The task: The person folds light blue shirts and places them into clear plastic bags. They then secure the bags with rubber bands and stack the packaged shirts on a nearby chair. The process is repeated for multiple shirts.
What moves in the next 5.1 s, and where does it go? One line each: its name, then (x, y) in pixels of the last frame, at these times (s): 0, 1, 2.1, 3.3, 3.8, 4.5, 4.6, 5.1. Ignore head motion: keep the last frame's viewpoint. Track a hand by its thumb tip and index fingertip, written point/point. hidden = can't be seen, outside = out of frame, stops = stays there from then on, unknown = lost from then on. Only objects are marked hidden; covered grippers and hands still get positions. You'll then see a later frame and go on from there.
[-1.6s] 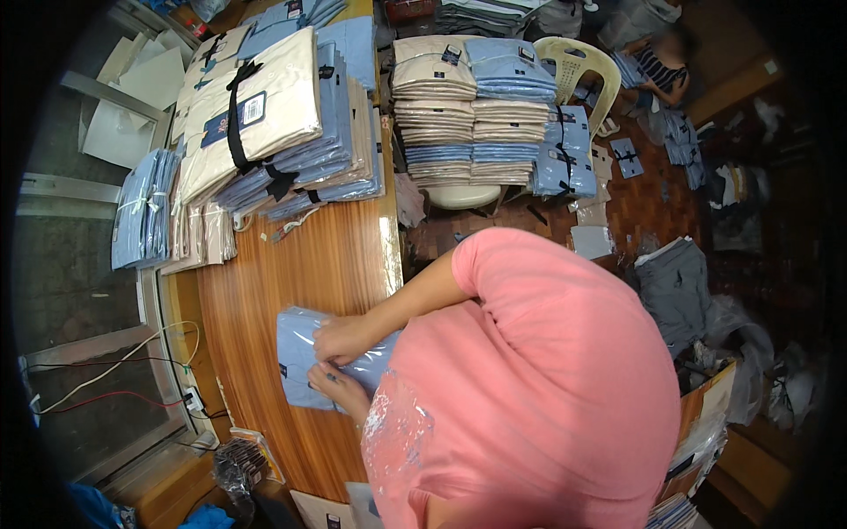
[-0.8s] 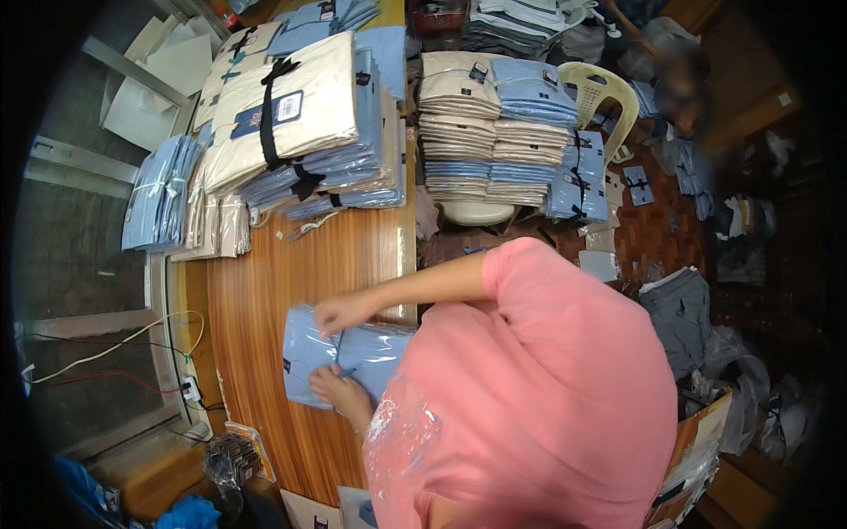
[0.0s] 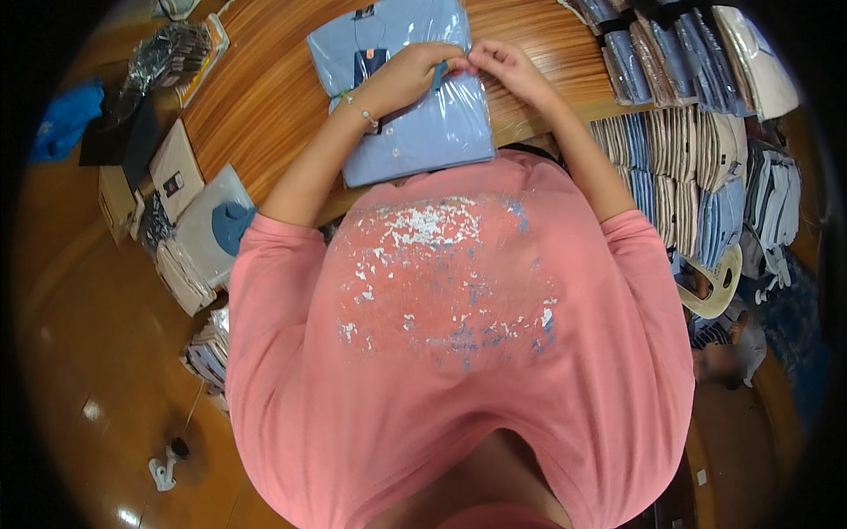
bundle of bagged light blue shirts: (404, 90) (408, 83) (408, 77) (408, 74) (408, 74) (412, 74) stops
blue fabric tie strip: (438, 73) (459, 58) (452, 68) (426, 65) (417, 64) (443, 57) (448, 61) (458, 65)
red thread snips with white strap: outside outside outside (469, 113) (437, 114) outside stops
left hand: (455, 64)/(464, 64) (453, 48)/(458, 55) (450, 55)/(450, 52) (402, 88)/(393, 84) (400, 111)/(391, 109) (465, 88)/(438, 29) unknown
right hand: (472, 55)/(472, 67) (474, 74)/(478, 72) (461, 55)/(453, 51) (458, 84)/(446, 103) (424, 83)/(416, 99) (453, 60)/(451, 49) (461, 65)/(454, 52) (506, 52)/(512, 43)

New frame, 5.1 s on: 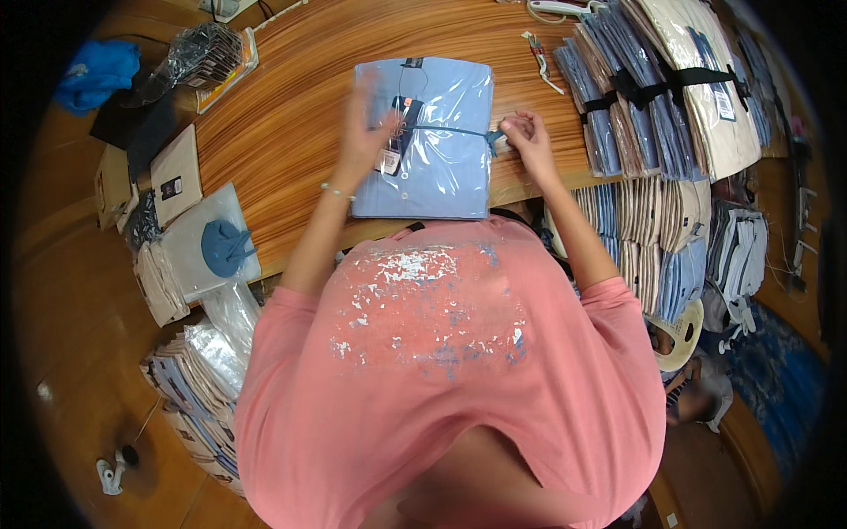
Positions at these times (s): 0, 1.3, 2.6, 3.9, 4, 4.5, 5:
bundle of bagged light blue shirts: (422, 138) (411, 135) (705, 254) (701, 249) (704, 257) (698, 241) (691, 232)
blue fabric tie strip: (457, 131) (479, 157) (716, 268) (712, 260) (715, 268) (709, 253) (703, 245)
left hand: (400, 113)/(377, 79) (362, 174)/(359, 135) (724, 242)/(706, 221) (698, 230)/(708, 212) (700, 238)/(713, 225) (700, 221)/(706, 206) (711, 214)/(691, 198)
right hand: (500, 123)/(505, 115) (460, 181)/(480, 128) (716, 289)/(707, 280) (690, 280)/(690, 278) (690, 283)/(692, 280) (639, 350)/(640, 344) (699, 259)/(690, 261)

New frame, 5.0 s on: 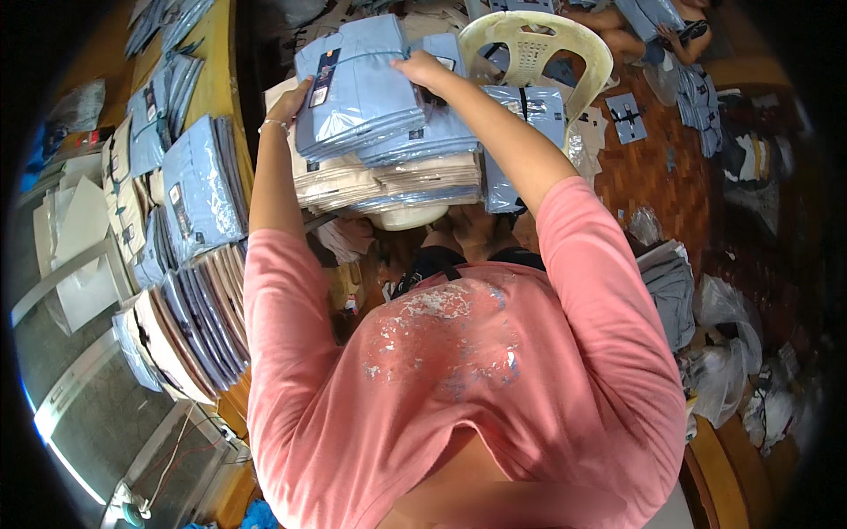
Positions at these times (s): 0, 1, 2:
bundle of bagged light blue shirts: (357, 82) (533, 128) (519, 121)
blue fabric tie strip: (368, 56) (529, 119) (515, 113)
left hand: (310, 73)/(312, 97) (521, 157)/(527, 157) (509, 147)/(504, 154)
right hand: (388, 63)/(405, 64) (539, 109)/(538, 90) (560, 120)/(563, 115)

